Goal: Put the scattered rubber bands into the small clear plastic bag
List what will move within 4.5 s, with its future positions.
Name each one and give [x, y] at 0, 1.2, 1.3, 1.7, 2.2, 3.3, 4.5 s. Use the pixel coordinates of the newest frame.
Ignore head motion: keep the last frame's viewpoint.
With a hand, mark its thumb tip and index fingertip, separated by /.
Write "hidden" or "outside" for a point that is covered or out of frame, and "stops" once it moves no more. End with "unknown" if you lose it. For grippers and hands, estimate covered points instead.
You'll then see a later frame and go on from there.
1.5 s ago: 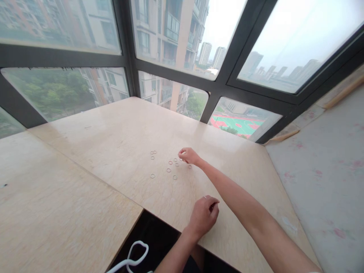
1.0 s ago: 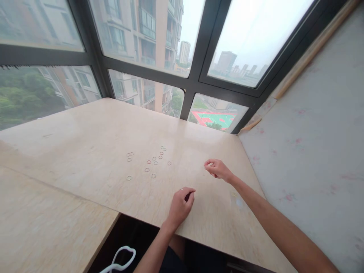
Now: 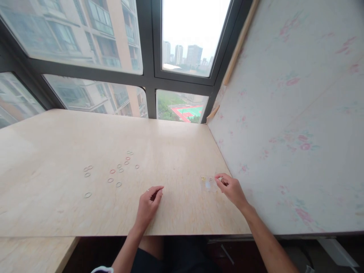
dark rubber band: [86, 169] [86, 169] [86, 169] [85, 170] [113, 155] hidden hidden
left hand: [160, 191]/[164, 189] [80, 173]/[84, 172] [82, 172]/[86, 172] [84, 173]/[85, 175] [109, 155]/[109, 156] [207, 175]/[209, 174] [155, 200]/[157, 203]

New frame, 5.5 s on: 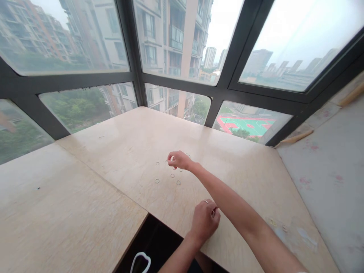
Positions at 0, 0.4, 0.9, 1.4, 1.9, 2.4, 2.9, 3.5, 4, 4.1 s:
brown rubber band: [168, 161] [232, 187] [293, 226] [294, 229] hidden hidden hidden hidden hidden hidden
left hand: [213, 211]/[218, 215] [215, 207]/[220, 206] [219, 207]/[220, 205] [219, 207]/[221, 206] [218, 207]/[221, 207] [216, 206]/[218, 204] [178, 183]/[179, 178] [179, 182]/[178, 185] stops
right hand: [171, 164]/[169, 164] [234, 189]/[232, 190] [298, 229]/[293, 230] [300, 231]/[294, 232] [310, 256]/[302, 255] [309, 265]/[306, 262] [307, 264]/[302, 260] stops

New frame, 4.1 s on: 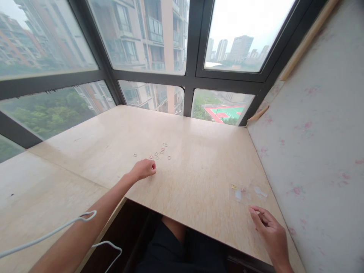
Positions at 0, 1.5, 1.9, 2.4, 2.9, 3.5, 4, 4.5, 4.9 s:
dark rubber band: [155, 169] [237, 190] hidden hidden hidden hidden hidden hidden hidden
dark rubber band: [157, 158] [157, 158] [157, 158] [157, 158] [157, 158] [163, 162] [207, 167] [235, 190] hidden
left hand: [153, 170]/[153, 172] [235, 190]/[238, 190] [207, 180]/[210, 182] [192, 190]/[196, 193] [191, 189]/[192, 192] [191, 187]/[192, 192] [192, 185]/[196, 185] stops
right hand: [251, 211]/[252, 211] [254, 208]/[251, 209] [252, 209]/[251, 210] [178, 163]/[178, 160] [157, 159]/[157, 156] [164, 163]/[166, 164] [207, 167]/[207, 170] [240, 192]/[237, 195] [240, 198]/[236, 200]

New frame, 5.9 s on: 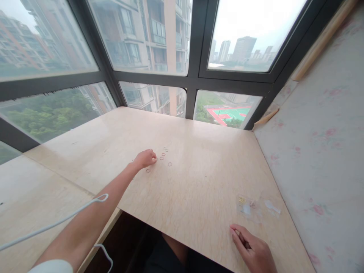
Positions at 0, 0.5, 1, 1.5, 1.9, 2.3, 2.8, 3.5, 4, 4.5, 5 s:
dark rubber band: [156, 159] [157, 159] [200, 174] [245, 204] [245, 204] [245, 205] [245, 204] hidden hidden hidden hidden
green rubber band: [167, 150] [167, 150] [167, 150] [167, 150] [167, 150] [167, 150] [167, 150] [167, 150] [167, 150] [168, 150] [187, 159]
left hand: [155, 160]/[156, 161] [155, 161]/[155, 162] [199, 176]/[198, 177] [242, 204]/[243, 207] [243, 206]/[244, 209] [245, 207]/[245, 208] [243, 204]/[243, 209] [206, 193]/[210, 197] [200, 189]/[201, 195] stops
right hand: [233, 232]/[230, 230] [233, 231]/[231, 230] [235, 229]/[231, 228] [238, 230]/[232, 229] [239, 230]/[233, 230] [239, 230]/[232, 228] [238, 229]/[232, 228] [208, 202]/[204, 203] [172, 157]/[171, 152] [170, 152]/[170, 153] [190, 162]/[189, 164]

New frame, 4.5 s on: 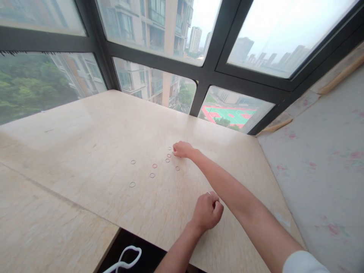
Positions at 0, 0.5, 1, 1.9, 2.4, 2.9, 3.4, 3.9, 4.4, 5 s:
green rubber band: [173, 150] [199, 165] [263, 218] hidden hidden hidden hidden hidden hidden hidden
green rubber band: [169, 149] [169, 149] [169, 149] [169, 149] [169, 148] [169, 148] [171, 147] [199, 159] [262, 217] [264, 219]
left hand: [217, 204]/[214, 209] [217, 202]/[217, 208] [219, 202]/[220, 210] [219, 204]/[219, 213] [174, 149]/[174, 151] [169, 150]/[169, 152] [170, 150]/[168, 153] [200, 160]/[199, 161] [261, 219]/[262, 222] [263, 222]/[263, 223]
right hand: [177, 154]/[176, 154] [202, 168]/[200, 170] [267, 219]/[263, 223] [263, 243]/[257, 244] [257, 249]/[248, 247] [254, 248]/[246, 245] [256, 249]/[247, 247] [257, 247]/[248, 247] [258, 246]/[251, 249] [260, 247]/[253, 250]

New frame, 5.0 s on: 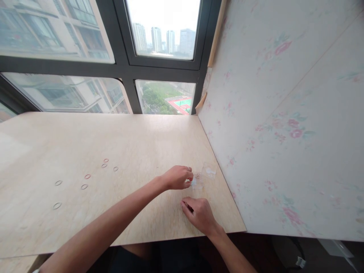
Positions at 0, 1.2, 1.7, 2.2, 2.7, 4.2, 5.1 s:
dark green rubber band: [57, 206] [57, 206] [57, 210] [87, 200] [178, 178] hidden hidden
right hand: [183, 202]/[182, 207] [52, 217]/[54, 208] [54, 213]/[61, 209] [87, 202]/[89, 203] [176, 174]/[177, 177] [180, 203]/[180, 207] [175, 211]/[178, 209]

